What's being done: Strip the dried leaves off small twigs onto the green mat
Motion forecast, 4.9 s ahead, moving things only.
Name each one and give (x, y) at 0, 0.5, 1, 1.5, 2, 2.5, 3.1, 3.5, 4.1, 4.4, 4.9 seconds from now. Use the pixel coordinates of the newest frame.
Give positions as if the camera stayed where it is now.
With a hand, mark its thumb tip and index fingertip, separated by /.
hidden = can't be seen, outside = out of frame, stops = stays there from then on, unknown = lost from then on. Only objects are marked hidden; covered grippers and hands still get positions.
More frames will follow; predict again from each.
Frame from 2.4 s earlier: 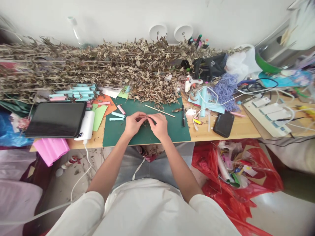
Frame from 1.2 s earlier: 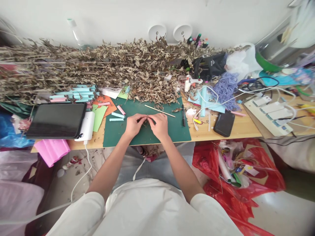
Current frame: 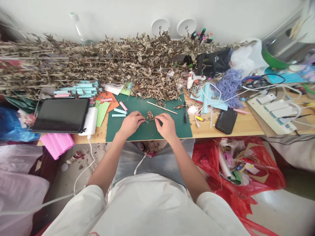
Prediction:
small twig with dried leaves: (150, 119) (147, 122) (147, 121) (148, 116) stops
left hand: (144, 120)/(146, 120) (142, 125)/(144, 121) (142, 121)/(143, 121) (140, 113)/(140, 114) (152, 116)/(151, 114) (152, 115)/(151, 112) (151, 115)/(151, 112) (151, 113)/(150, 111) (151, 113)/(151, 110) (152, 114)/(151, 113) (150, 113)/(150, 113)
right hand: (156, 119)/(154, 118) (153, 124)/(150, 124) (153, 123)/(151, 122) (151, 117)/(150, 111) (154, 112)/(151, 111) (153, 113)/(152, 112) (153, 114)/(150, 114) (155, 112)/(155, 112) (151, 115)/(150, 116) stops

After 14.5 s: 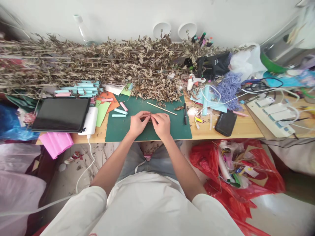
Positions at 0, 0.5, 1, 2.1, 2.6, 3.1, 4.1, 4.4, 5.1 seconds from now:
short brown dried leaf sprig: (179, 108) (179, 108) (179, 108) (179, 108) (164, 108) (149, 114) hidden hidden hidden
thin grey-brown leafy sprig: hidden hidden hidden (129, 87) (129, 87) (129, 87) (128, 89) (149, 87) (149, 110)
left hand: (150, 117)/(150, 114) (151, 117)/(152, 115) (149, 116)/(150, 116) (151, 117)/(153, 110) (144, 111)/(146, 108) (148, 115)/(148, 114) (147, 116)/(144, 113) (146, 115)/(144, 111) (146, 108)/(145, 109)
right hand: (152, 117)/(149, 116) (153, 116)/(151, 116) (153, 117)/(152, 117) (184, 111)/(180, 105) (169, 109)/(166, 107) (150, 117)/(149, 112) (128, 94)/(131, 97) (149, 80)/(148, 81) (152, 107)/(151, 106)

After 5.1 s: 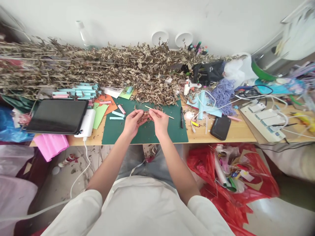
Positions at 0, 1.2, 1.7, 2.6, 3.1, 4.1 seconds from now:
left hand: (144, 112)/(143, 113) (149, 121)/(148, 120) (148, 117)/(147, 115) (143, 116)/(141, 112) (147, 117)/(146, 113) (148, 121)/(149, 117)
right hand: (149, 111)/(149, 110) (150, 122)/(148, 122) (153, 117)/(152, 118) (164, 112)/(161, 113) (150, 119)/(150, 119) (148, 121)/(147, 120)

